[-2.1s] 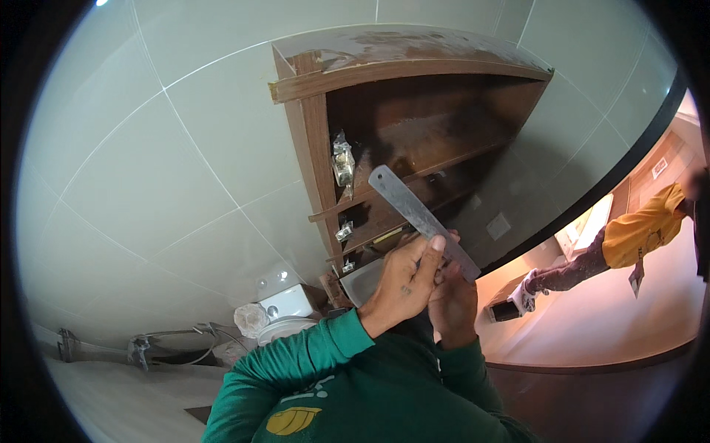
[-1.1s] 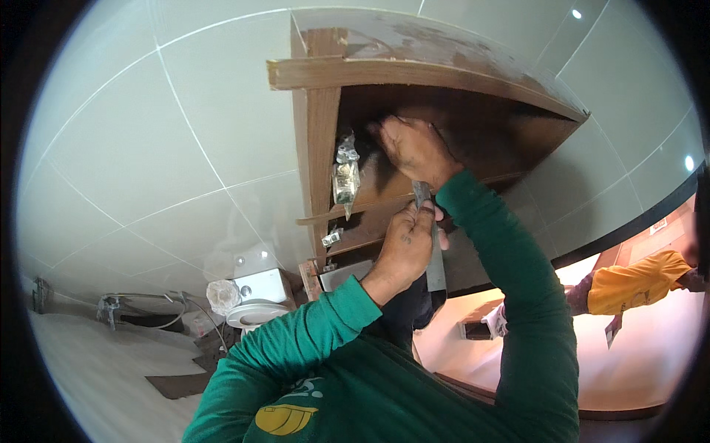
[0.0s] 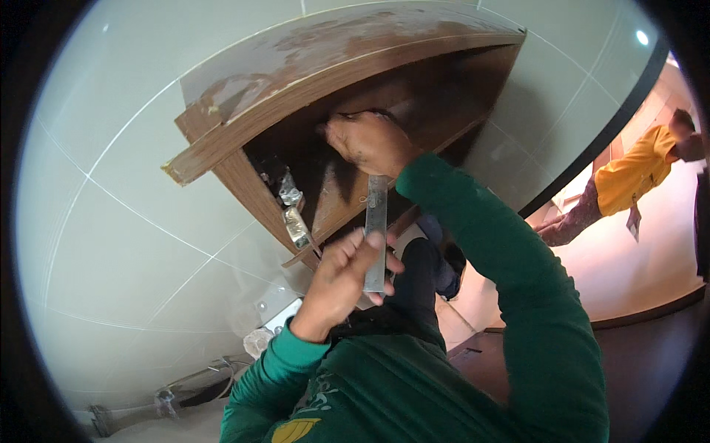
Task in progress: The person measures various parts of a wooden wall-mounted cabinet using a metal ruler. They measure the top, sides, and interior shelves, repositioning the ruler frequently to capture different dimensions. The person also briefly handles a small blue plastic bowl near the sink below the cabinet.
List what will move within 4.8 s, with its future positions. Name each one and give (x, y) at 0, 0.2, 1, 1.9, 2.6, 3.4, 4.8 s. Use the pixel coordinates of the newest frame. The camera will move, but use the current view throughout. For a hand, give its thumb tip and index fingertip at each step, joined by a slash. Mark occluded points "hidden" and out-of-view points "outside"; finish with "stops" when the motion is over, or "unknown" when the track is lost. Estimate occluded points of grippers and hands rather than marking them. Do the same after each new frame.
metal ruler: (376, 221) (383, 226) (353, 224) (345, 239) (348, 241) (328, 250) (246, 319)
left hand: (376, 233)/(391, 250) (392, 251)/(406, 270) (336, 249)/(343, 274) (330, 265)/(340, 291) (339, 273)/(350, 292) (314, 276)/(331, 293) (261, 370)/(279, 370)
right hand: (327, 136)/(338, 136) (320, 140)/(328, 138) (328, 132)/(336, 135) (332, 144)/(332, 137) (328, 140)/(330, 138) (318, 160)/(322, 144) (327, 228)/(338, 218)

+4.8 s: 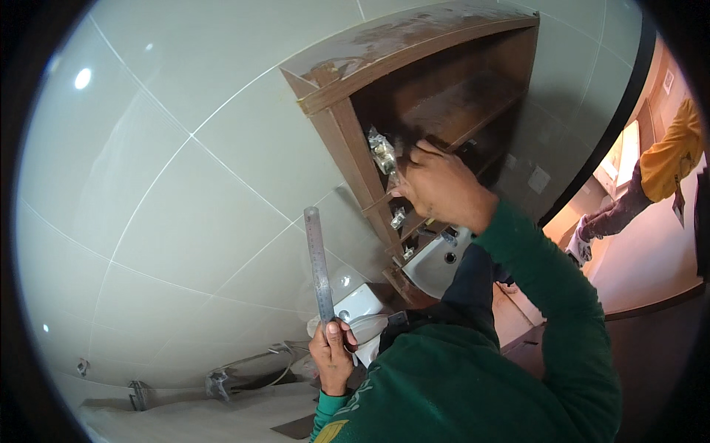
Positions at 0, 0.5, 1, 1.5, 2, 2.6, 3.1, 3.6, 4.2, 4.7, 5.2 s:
metal ruler: (321, 277) (326, 283) (308, 272) (237, 317) (379, 268) (573, 240) (519, 251) (448, 221) (340, 311) (330, 315) (339, 313)
left hand: (330, 324)/(346, 330) (333, 326)/(351, 331) (320, 315)/(340, 319) (281, 339)/(296, 326) (368, 307)/(369, 311) (379, 223)/(337, 202) (391, 182)/(356, 161) (461, 235)/(451, 213) (334, 294)/(342, 293) (321, 299)/(332, 299) (329, 297)/(343, 294)
right hand: (400, 189)/(408, 182) (380, 201)/(390, 208) (377, 209)/(386, 215) (342, 299)/(354, 295) (500, 281)/(506, 265) (562, 247)/(547, 260) (516, 238)/(514, 241) (451, 250)/(464, 225) (428, 171)/(423, 165) (438, 200)/(436, 171) (410, 206)/(393, 183)

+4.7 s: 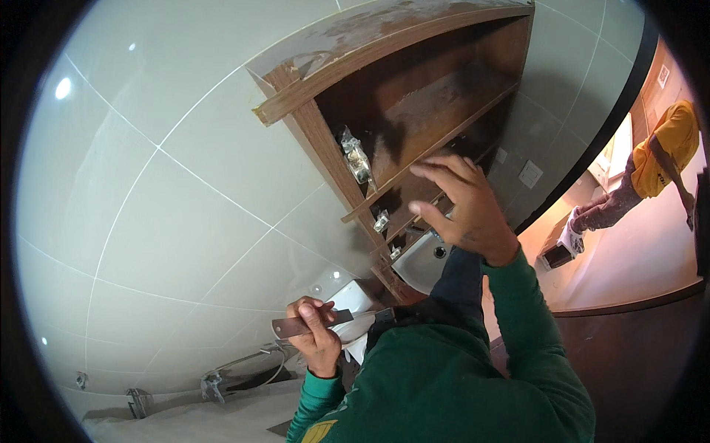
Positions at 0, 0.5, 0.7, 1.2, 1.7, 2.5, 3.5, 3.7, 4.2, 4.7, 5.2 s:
metal ruler: (314, 322) (323, 320) (340, 303) (432, 216) (441, 207) (431, 182) (429, 178) (432, 177) (438, 135) (447, 169) (432, 190)
left hand: (304, 306)/(315, 305) (311, 305)/(326, 300) (330, 286)/(347, 285) (432, 216)/(441, 232) (392, 234)/(398, 214) (392, 209)/(390, 164) (386, 192)/(383, 149) (387, 195)/(385, 149) (399, 170)/(403, 123) (389, 185)/(393, 149) (385, 198)/(386, 158)
right hand: (423, 201)/(420, 170) (393, 207)/(375, 184) (427, 177)/(414, 149) (458, 257)/(463, 224) (472, 238)/(469, 204) (446, 206)/(456, 170) (459, 192)/(460, 177) (460, 188)/(461, 172) (469, 147)/(470, 133) (505, 175)/(490, 163) (468, 176)/(437, 178)

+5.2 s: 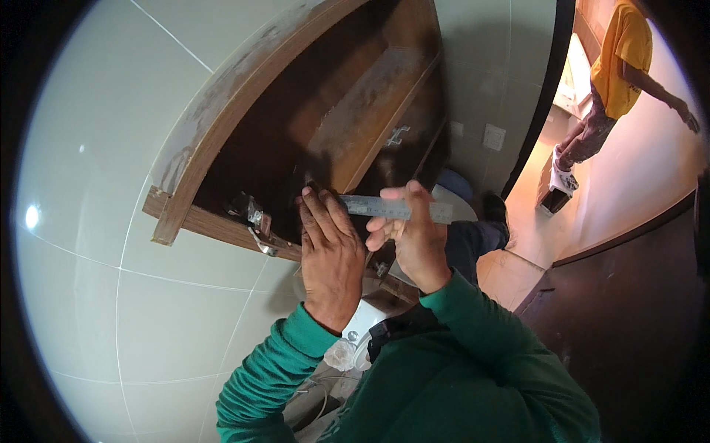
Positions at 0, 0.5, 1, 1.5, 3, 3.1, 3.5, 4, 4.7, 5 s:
metal ruler: (383, 207) (389, 156) (385, 180) (400, 133) (503, 146) (511, 161) (566, 245) (565, 183) (348, 156) (330, 148)
left hand: (340, 232)/(323, 194) (349, 194)/(338, 145) (349, 218)/(330, 169) (371, 177)/(358, 123) (430, 122)/(398, 88) (428, 113)/(399, 88) (442, 91)/(440, 95) (302, 110)/(267, 69) (170, 224)/(165, 180) (243, 192)/(234, 136)
right hand: (415, 179)/(386, 191) (421, 134)/(395, 143) (418, 152)/(394, 163) (438, 117)/(417, 123) (545, 143)/(532, 148) (552, 156)/(539, 160) (590, 244)/(580, 246) (585, 197)/(577, 190) (417, 142)/(400, 158) (357, 121)/(355, 143)

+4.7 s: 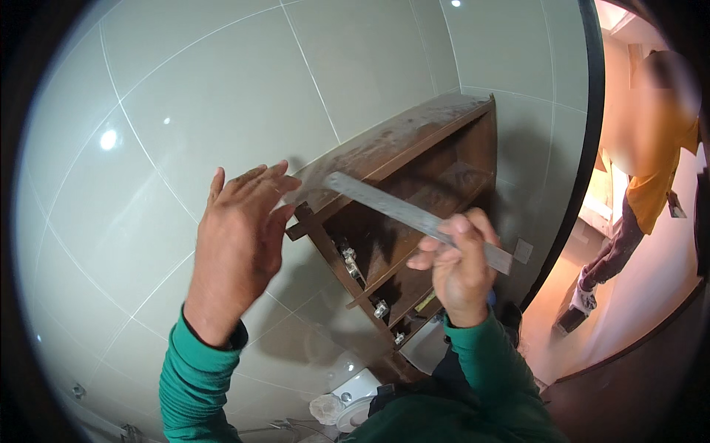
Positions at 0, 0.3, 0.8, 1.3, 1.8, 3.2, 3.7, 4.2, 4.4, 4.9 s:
metal ruler: (422, 220) (411, 213) (414, 185) (442, 154) (472, 123) (496, 132) (478, 122) (459, 112) (465, 117) (444, 131)
left hand: (292, 211)/(304, 183) (344, 219)/(351, 181) (357, 221)/(351, 158) (388, 193)/(384, 130) (432, 163)/(420, 123) (479, 131)/(475, 132) (479, 129)/(467, 120) (492, 148)/(481, 114) (483, 148)/(473, 127) (459, 168)/(447, 144)
right hand: (465, 222)/(452, 231) (432, 201)/(426, 215) (442, 173)/(434, 188) (471, 141)/(461, 149) (492, 115)/(482, 118) (491, 141)/(489, 119) (442, 101)/(446, 103) (443, 97)/(447, 98) (450, 94)/(446, 97) (432, 108)/(428, 108)

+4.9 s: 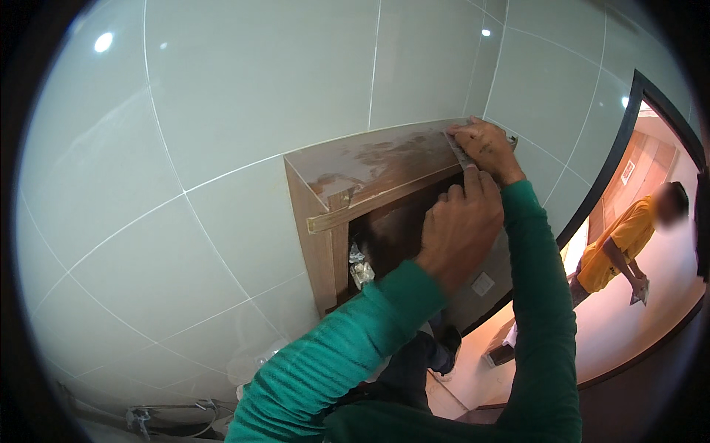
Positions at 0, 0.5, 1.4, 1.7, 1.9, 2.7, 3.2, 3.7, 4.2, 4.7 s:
metal ruler: (466, 162) (434, 177) (389, 200) (423, 216) (478, 278) (530, 402) (475, 354) (424, 269) (430, 286) (461, 281)
left hand: (478, 204)/(475, 179) (432, 235)/(434, 195) (391, 271)/(407, 238) (403, 306)/(432, 292) (411, 347)/(439, 339) (352, 273)/(312, 223) (353, 275)/(316, 233) (348, 271)/(310, 232) (357, 274)/(309, 230) (354, 277)/(314, 237)
right hand: (457, 134)/(450, 131) (435, 139)/(424, 139) (397, 156)/(389, 146) (468, 141)/(462, 123) (524, 244)/(493, 218) (541, 382)/(541, 374) (481, 330)/(470, 324) (415, 233)/(409, 246) (422, 238)/(419, 238) (469, 260)/(460, 256)

